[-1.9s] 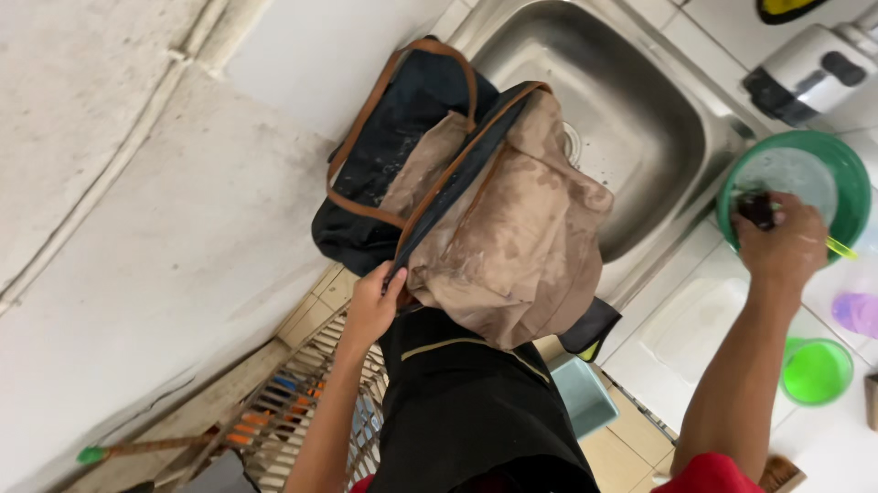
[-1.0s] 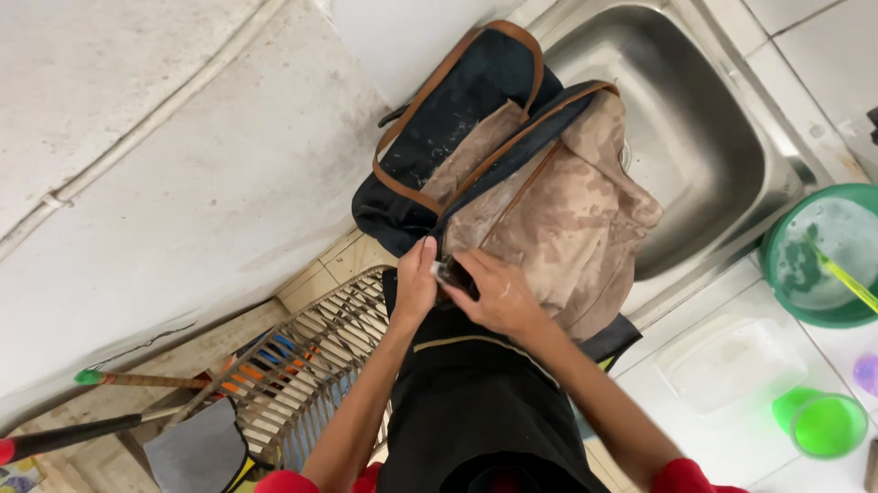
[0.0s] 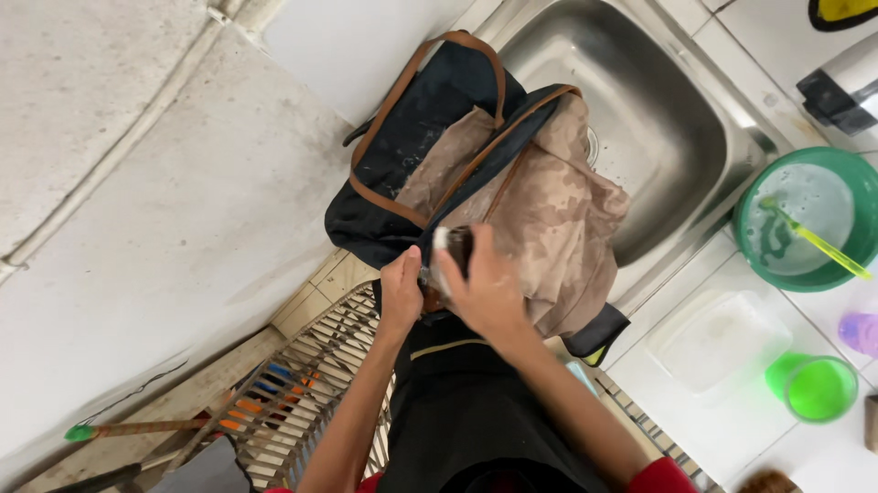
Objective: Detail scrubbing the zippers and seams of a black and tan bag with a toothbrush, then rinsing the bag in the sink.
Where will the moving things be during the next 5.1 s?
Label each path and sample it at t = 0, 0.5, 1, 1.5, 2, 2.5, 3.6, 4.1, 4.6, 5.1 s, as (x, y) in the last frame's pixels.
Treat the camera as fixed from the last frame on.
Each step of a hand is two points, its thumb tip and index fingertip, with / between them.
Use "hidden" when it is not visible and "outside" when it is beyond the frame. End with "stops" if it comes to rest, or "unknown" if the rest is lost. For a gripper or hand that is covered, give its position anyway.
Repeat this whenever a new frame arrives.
black and tan bag: (480, 185) (486, 188) (490, 190) (490, 196) (500, 198) (483, 206) (482, 207) (481, 203) (480, 192) (478, 191)
small dark scrub brush with white bristles: (453, 252) (440, 259) (472, 225) (500, 313) (795, 220) (523, 128) (507, 117) (456, 195) (486, 154) (453, 193)
left hand: (411, 246)/(422, 280) (402, 250)/(406, 287) (416, 251)/(410, 290) (421, 252)/(409, 268) (471, 157)/(450, 181) (454, 166)/(454, 166) (453, 162)/(454, 187) (446, 166)/(452, 160) (458, 216)/(446, 182) (416, 237)/(423, 259)
right hand: (431, 256)/(460, 236) (431, 265)/(457, 240) (467, 221)/(492, 201) (492, 321)/(510, 295) (771, 226)/(808, 220) (523, 111)/(548, 114) (521, 93)/(540, 95) (453, 179)/(464, 182) (487, 139)/(504, 140) (455, 177)/(466, 177)

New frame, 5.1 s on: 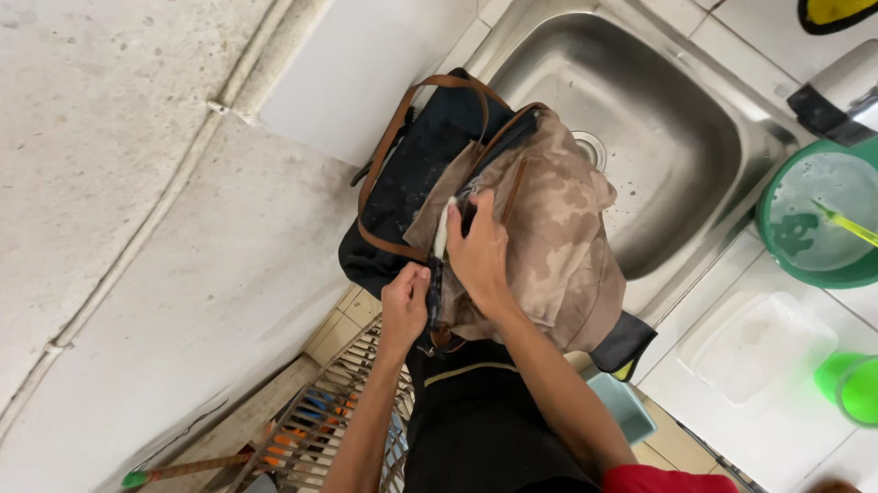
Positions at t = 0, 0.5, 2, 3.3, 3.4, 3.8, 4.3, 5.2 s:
black and tan bag: (480, 216) (487, 216) (482, 222) (489, 234) (492, 229) (497, 230) (495, 232) (497, 225)
small dark scrub brush with white bristles: (454, 223) (442, 297) (798, 223) (519, 196) (533, 202) (524, 130) (512, 152) (542, 128)
left hand: (424, 268)/(433, 289) (415, 260)/(427, 279) (552, 257)/(579, 212) (508, 176)/(519, 121) (518, 153)/(522, 138) (503, 131)/(502, 132) (506, 144)/(507, 150) (501, 135)/(488, 160)
right hand: (454, 208)/(466, 206) (436, 282)/(452, 275) (782, 230)/(806, 206) (507, 193)/(546, 181) (528, 196)/(564, 187) (513, 123)/(536, 112) (516, 147)/(531, 130) (536, 133)/(551, 111)

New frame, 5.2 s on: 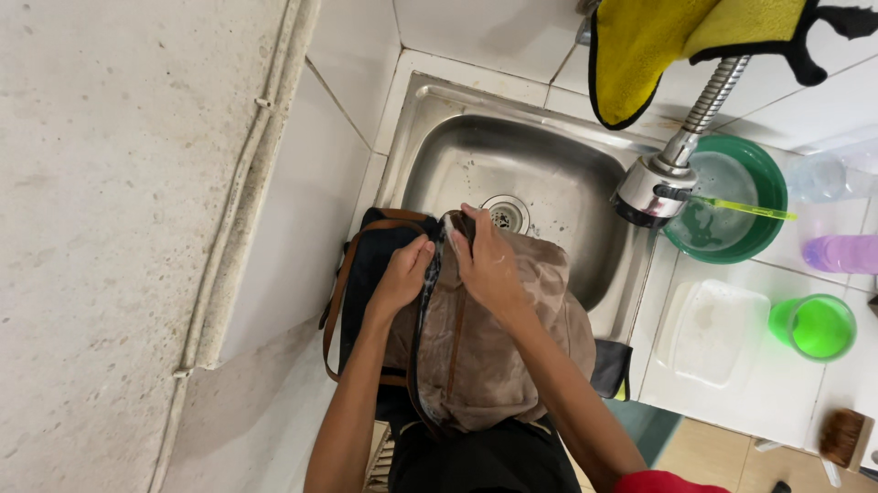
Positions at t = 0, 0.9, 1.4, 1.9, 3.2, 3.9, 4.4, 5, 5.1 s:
black and tan bag: (457, 319) (458, 316) (460, 317) (467, 317) (470, 321) (474, 319) (470, 317) (478, 316) (469, 319)
small dark scrub brush with white bristles: (460, 227) (690, 223) (521, 288) (559, 291) (564, 274) (535, 232) (517, 262) (638, 267) (711, 237)
left hand: (429, 243)/(426, 268) (571, 351)/(583, 332) (567, 383)/(549, 376) (500, 363)/(495, 319) (483, 246)/(476, 230) (473, 230)/(463, 237) (463, 223)/(460, 233) (528, 311)/(526, 276) (576, 389)/(556, 324)
right hand: (456, 233)/(461, 211) (699, 241)/(683, 208) (512, 292)/(526, 277) (549, 301)/(565, 292) (553, 279)/(559, 267) (536, 224)/(534, 216) (512, 265)/(511, 252) (625, 266)/(639, 249) (687, 237)/(735, 218)

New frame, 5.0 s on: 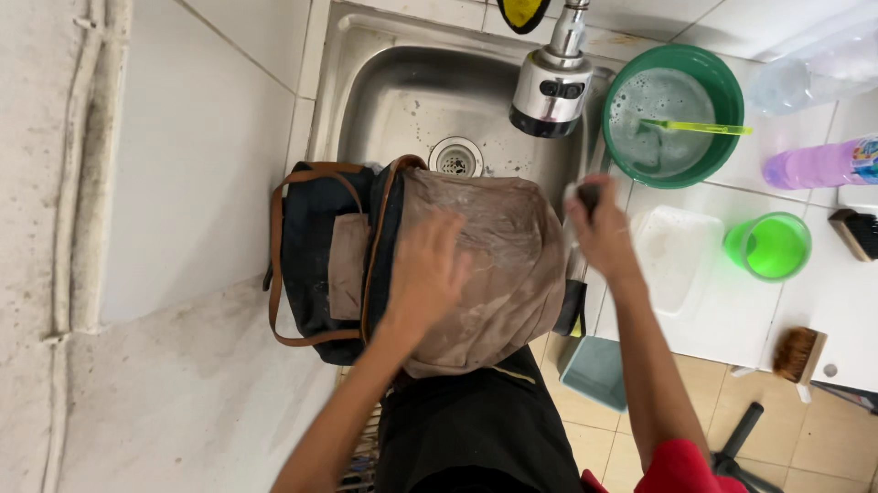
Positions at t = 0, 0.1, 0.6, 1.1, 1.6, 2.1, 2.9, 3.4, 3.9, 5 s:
small dark scrub brush with white bristles: (584, 201) (656, 161) (667, 150) (439, 296) (458, 219) (413, 287) (456, 274) (455, 250) (430, 235) (429, 291)
left hand: (469, 256)/(464, 219) (525, 331)/(503, 268) (458, 301)/(419, 260) (464, 305)/(400, 266) (468, 305)/(387, 272) (459, 308)/(380, 274) (466, 306)/(403, 265) (471, 305)/(407, 260) (477, 299)/(401, 255) (474, 307)/(390, 266)
right hand: (570, 201)/(585, 182) (632, 163)/(679, 138) (645, 143)/(676, 129) (431, 309)/(430, 276) (446, 223)/(462, 193) (412, 300)/(400, 276) (449, 283)/(446, 262) (455, 257)/(454, 236) (420, 251)/(428, 227) (428, 303)/(416, 281)

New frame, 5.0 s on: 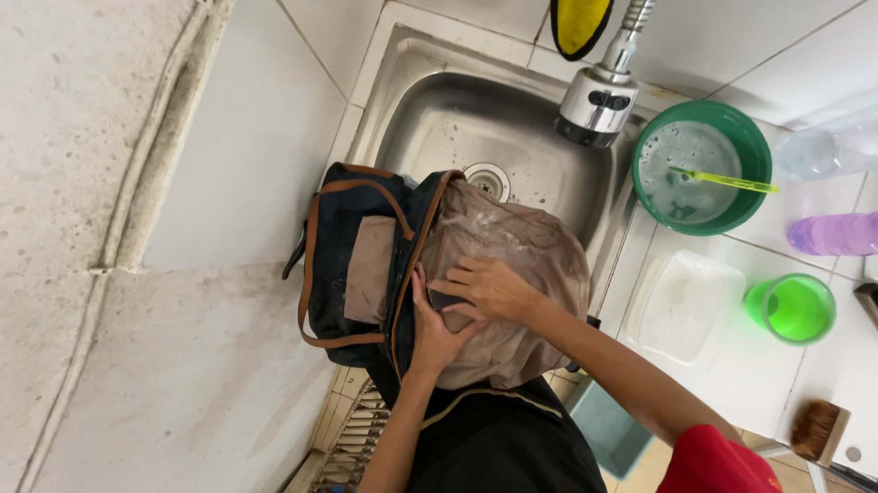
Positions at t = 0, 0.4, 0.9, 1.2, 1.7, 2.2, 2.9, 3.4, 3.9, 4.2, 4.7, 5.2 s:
small dark scrub brush with white bristles: (444, 297) (446, 261) (495, 220) (497, 233) (489, 230) (672, 174) (433, 296) (428, 352) (430, 296) (466, 365) (489, 273) (451, 367)
left hand: (486, 321)/(410, 269) (488, 322)/(413, 269) (491, 320)/(423, 265) (486, 319)/(419, 265) (488, 318)/(421, 263) (444, 371)/(426, 360) (429, 349)/(430, 351) (418, 348)/(427, 344) (414, 355)/(428, 361) (410, 356)/(421, 364) (404, 369)/(423, 361) (464, 376)/(471, 366)
right hand: (442, 309)/(433, 286) (439, 279)/(426, 257) (482, 229)/(481, 198) (491, 240)/(500, 220) (483, 229)/(496, 210) (655, 185)/(673, 161) (424, 301)/(427, 274) (423, 365)/(415, 336) (425, 303)/(423, 275) (459, 380)/(453, 356) (478, 280)/(496, 255) (450, 385)/(449, 351)

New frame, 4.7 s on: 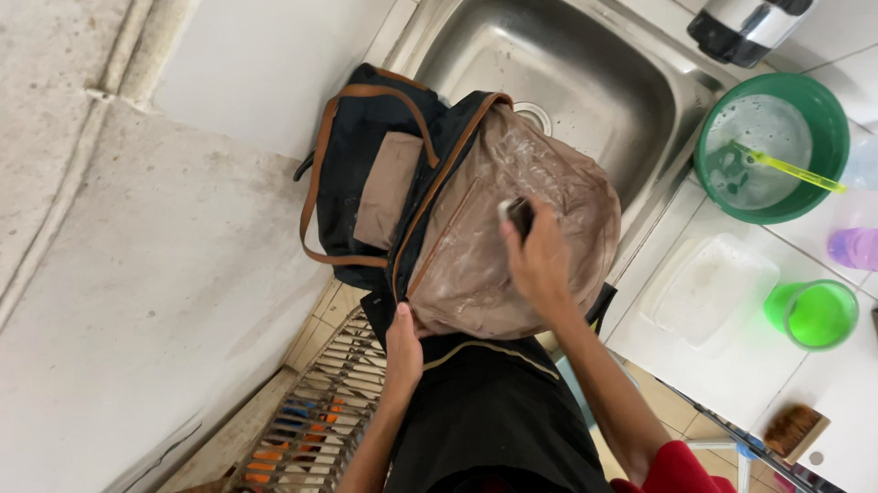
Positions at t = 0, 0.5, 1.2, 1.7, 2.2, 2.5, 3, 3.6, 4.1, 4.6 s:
black and tan bag: (460, 203) (456, 201) (458, 198) (457, 202) (457, 201) (454, 205) (454, 200) (468, 219) stops
small dark scrub brush with white bristles: (516, 218) (452, 308) (468, 321) (523, 282) (464, 315) (487, 272) (426, 298) (558, 247) (594, 283) (536, 290)
left hand: (405, 299)/(423, 297) (459, 320)/(467, 312) (471, 332)/(474, 319) (494, 330)/(476, 297) (477, 335)/(474, 307) (471, 334)/(469, 309) (450, 319)/(464, 326) (446, 338)/(418, 353) (467, 267)/(461, 272) (489, 204)/(478, 213)
right hand: (503, 223)/(527, 200) (449, 325)/(452, 291) (467, 335)/(470, 303) (526, 274)/(531, 252) (463, 320)/(464, 286) (491, 281)/(471, 265) (423, 308)/(419, 278) (548, 258)/(572, 239) (576, 280)/(592, 274) (535, 307)/(550, 279)

